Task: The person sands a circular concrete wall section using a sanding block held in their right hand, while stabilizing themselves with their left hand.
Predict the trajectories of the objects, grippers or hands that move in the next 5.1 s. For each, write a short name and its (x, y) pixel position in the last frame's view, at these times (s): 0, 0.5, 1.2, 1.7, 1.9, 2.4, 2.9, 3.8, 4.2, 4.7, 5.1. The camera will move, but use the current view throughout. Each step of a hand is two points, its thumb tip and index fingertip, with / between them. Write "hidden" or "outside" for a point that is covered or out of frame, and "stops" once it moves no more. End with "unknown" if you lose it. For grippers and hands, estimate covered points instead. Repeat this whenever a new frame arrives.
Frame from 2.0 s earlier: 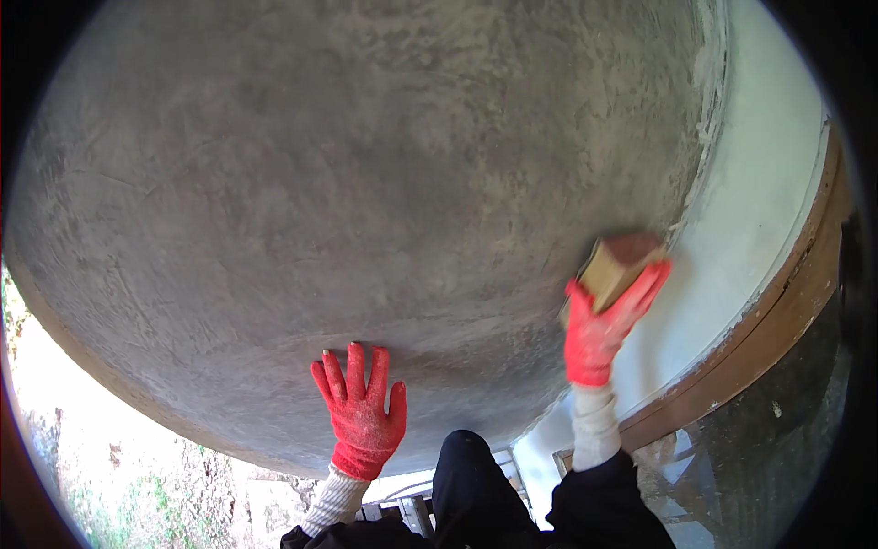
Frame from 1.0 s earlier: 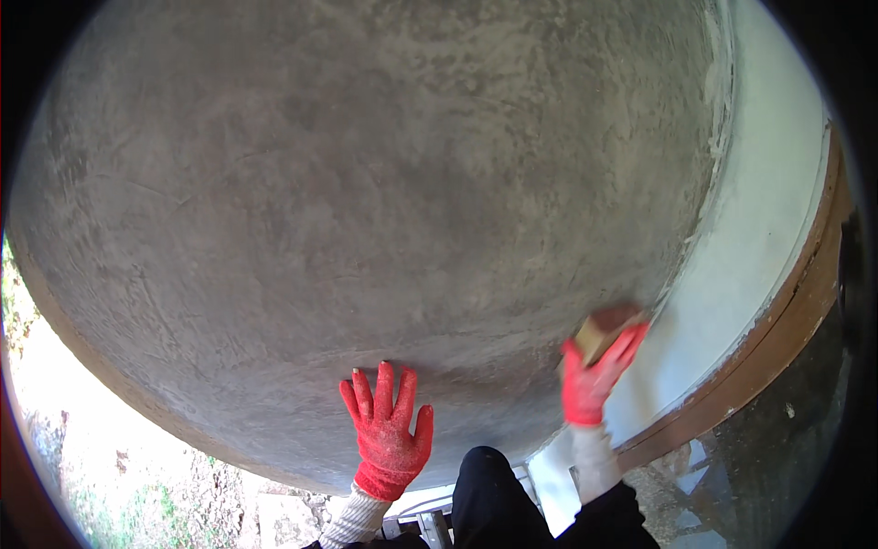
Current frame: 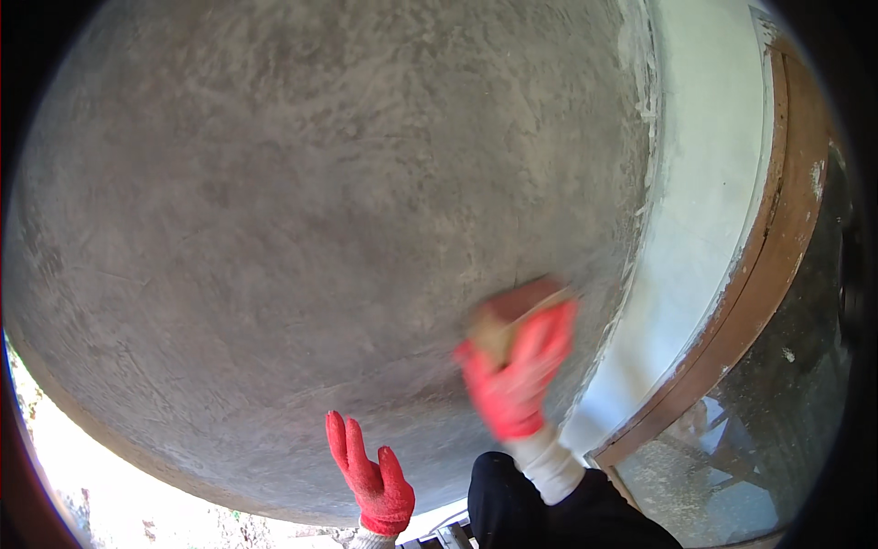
wooden sanding block with red-brown sandpaper: (512, 321) (609, 282) (588, 300) (609, 303) (462, 386) (558, 329) (603, 320) (466, 416) (567, 345) (598, 220) (570, 366)
left hand: (374, 454)/(345, 417) (374, 453)/(339, 415) (383, 447)/(338, 408) (382, 442)/(334, 406) (387, 438)/(335, 404) (378, 443)/(332, 407) (379, 441)/(334, 405) (391, 433)/(335, 401) (388, 433)/(333, 402) (385, 435)/(332, 405) (393, 429)/(337, 399)
right hand: (470, 343)/(529, 312) (586, 267)/(636, 259) (563, 296)/(604, 287) (579, 299)/(630, 284) (462, 392)/(470, 374) (527, 337)/(585, 319) (577, 317)/(630, 304) (458, 419)/(469, 410) (540, 348)/(594, 333) (557, 244)/(629, 190) (546, 376)/(597, 339)

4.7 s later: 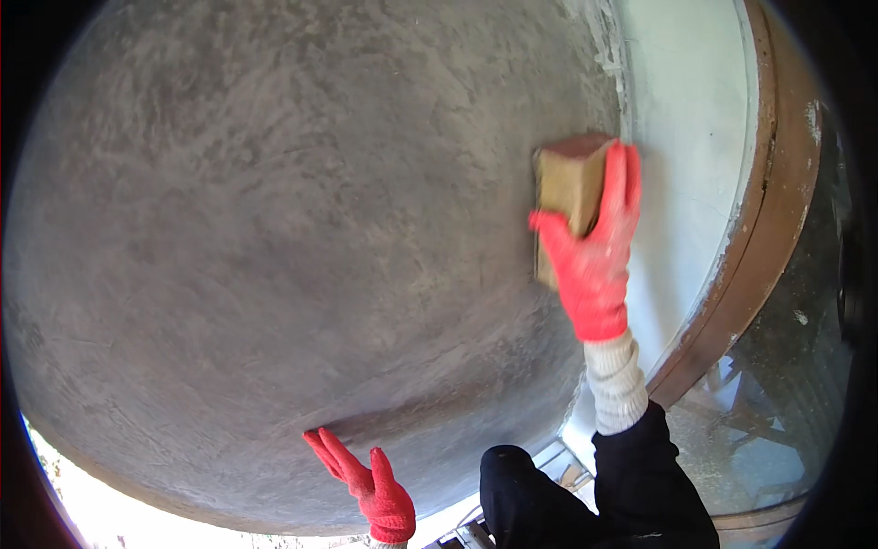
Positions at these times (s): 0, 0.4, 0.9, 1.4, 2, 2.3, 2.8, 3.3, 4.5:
wooden sanding block with red-brown sandpaper: (571, 196) (567, 352) (589, 283) (596, 170) (590, 181) (584, 293) (606, 165) (596, 254) (579, 333)
left hand: (377, 450)/(320, 426) (384, 444)/(324, 420) (384, 446)/(323, 420) (358, 463)/(318, 430) (347, 507)/(316, 470) (369, 489)/(337, 454) (381, 453)/(357, 422) (375, 446)/(357, 422) (402, 442)/(371, 414)
right hand: (529, 229)/(601, 157) (544, 364)/(591, 321) (555, 292)/(617, 248) (566, 183)/(625, 127) (564, 188)/(614, 132) (554, 299)/(607, 258) (574, 179)/(637, 120) (566, 273)/(625, 222) (562, 333)/(611, 291)

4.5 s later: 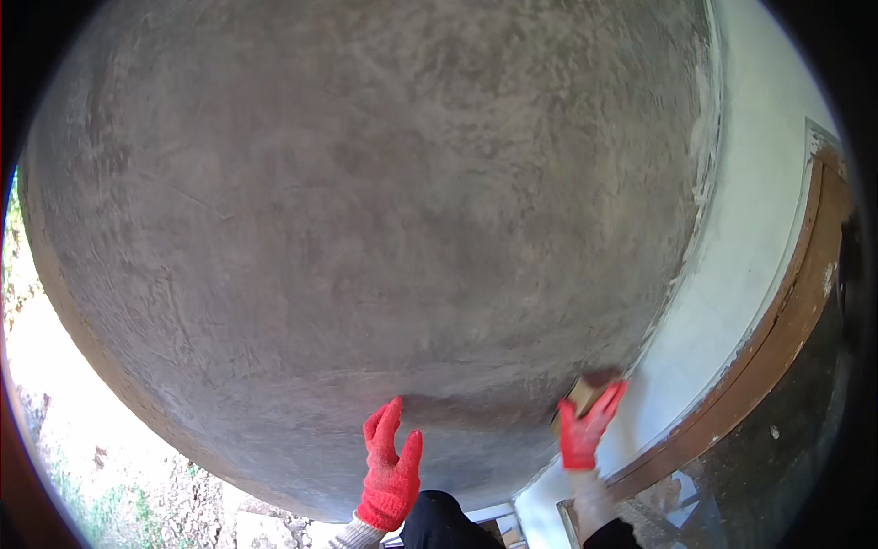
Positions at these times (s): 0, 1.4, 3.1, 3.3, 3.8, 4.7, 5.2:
wooden sanding block with red-brown sandpaper: (586, 397) (553, 362) (375, 409) (330, 392) (294, 419) (228, 407) (167, 370)
left hand: (415, 435)/(397, 400) (436, 432)/(415, 392) (419, 431)/(376, 407) (363, 411)/(285, 405) (330, 420)/(249, 420) (261, 418)/(190, 420) (204, 379)/(134, 382)
right hand: (571, 392)/(624, 370) (504, 380)/(573, 346) (364, 442)/(375, 417) (354, 439)/(345, 410) (297, 351)/(266, 325) (194, 292)/(157, 281) (190, 300)/(154, 288)

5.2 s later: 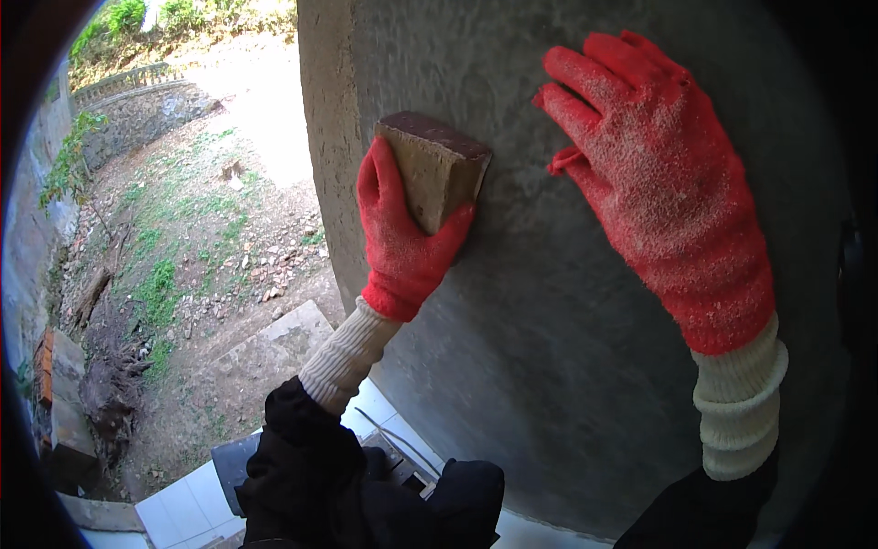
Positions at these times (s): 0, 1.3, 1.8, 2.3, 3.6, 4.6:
wooden sanding block with red-brown sandpaper: (431, 172) (434, 209) (436, 149) (414, 236) (425, 259) (482, 303)
left hand: (464, 216)/(373, 148) (462, 256)/(396, 188) (471, 202)/(394, 122) (448, 265)/(379, 210) (456, 284)/(393, 230) (508, 340)/(455, 284)

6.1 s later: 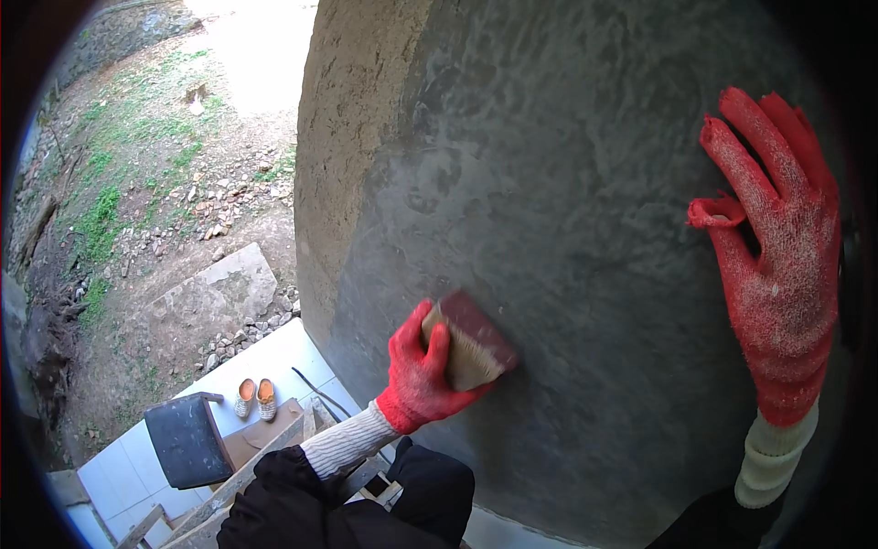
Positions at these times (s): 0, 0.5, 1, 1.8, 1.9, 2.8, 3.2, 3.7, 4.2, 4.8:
wooden sanding block with red-brown sandpaper: (469, 340) (473, 370) (512, 330) (403, 300) (425, 257) (454, 264) (506, 255) (555, 372) (684, 527) (673, 493)
left hand: (490, 371)/(459, 312) (481, 394)/(457, 347) (516, 361)/(502, 307) (438, 325)/(378, 261) (449, 294)/(383, 213) (470, 310)/(405, 224) (525, 316)/(477, 219) (539, 432)/(531, 352) (544, 499)/(614, 446) (525, 484)/(571, 429)

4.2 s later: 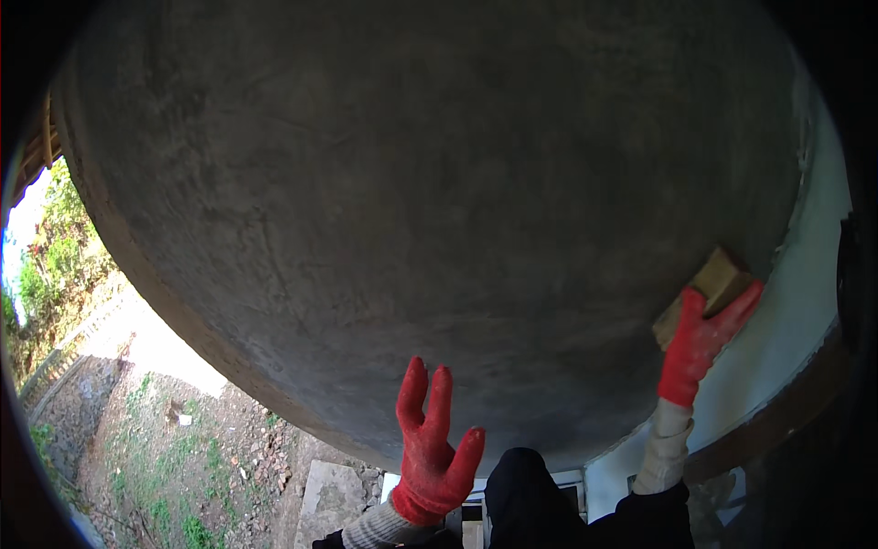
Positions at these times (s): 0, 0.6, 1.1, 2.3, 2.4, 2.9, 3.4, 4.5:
wooden sanding block with red-brown sandpaper: (705, 295) (635, 302) (510, 351) (664, 320) (550, 350) (702, 303) (737, 298) (592, 370)
left hand: (475, 433)/(444, 370) (437, 437)/(412, 387) (451, 436)/(438, 390) (446, 435)/(443, 393) (452, 432)/(451, 390) (453, 432)/(452, 390) (455, 428)/(456, 385) (517, 285)/(521, 218)
right hand: (679, 279)/(744, 274) (595, 321)/(653, 296) (486, 371)/(520, 320) (625, 322)/(691, 316) (532, 361)/(566, 333) (685, 297)/(733, 297) (716, 281)/(768, 288) (556, 379)/(605, 368)

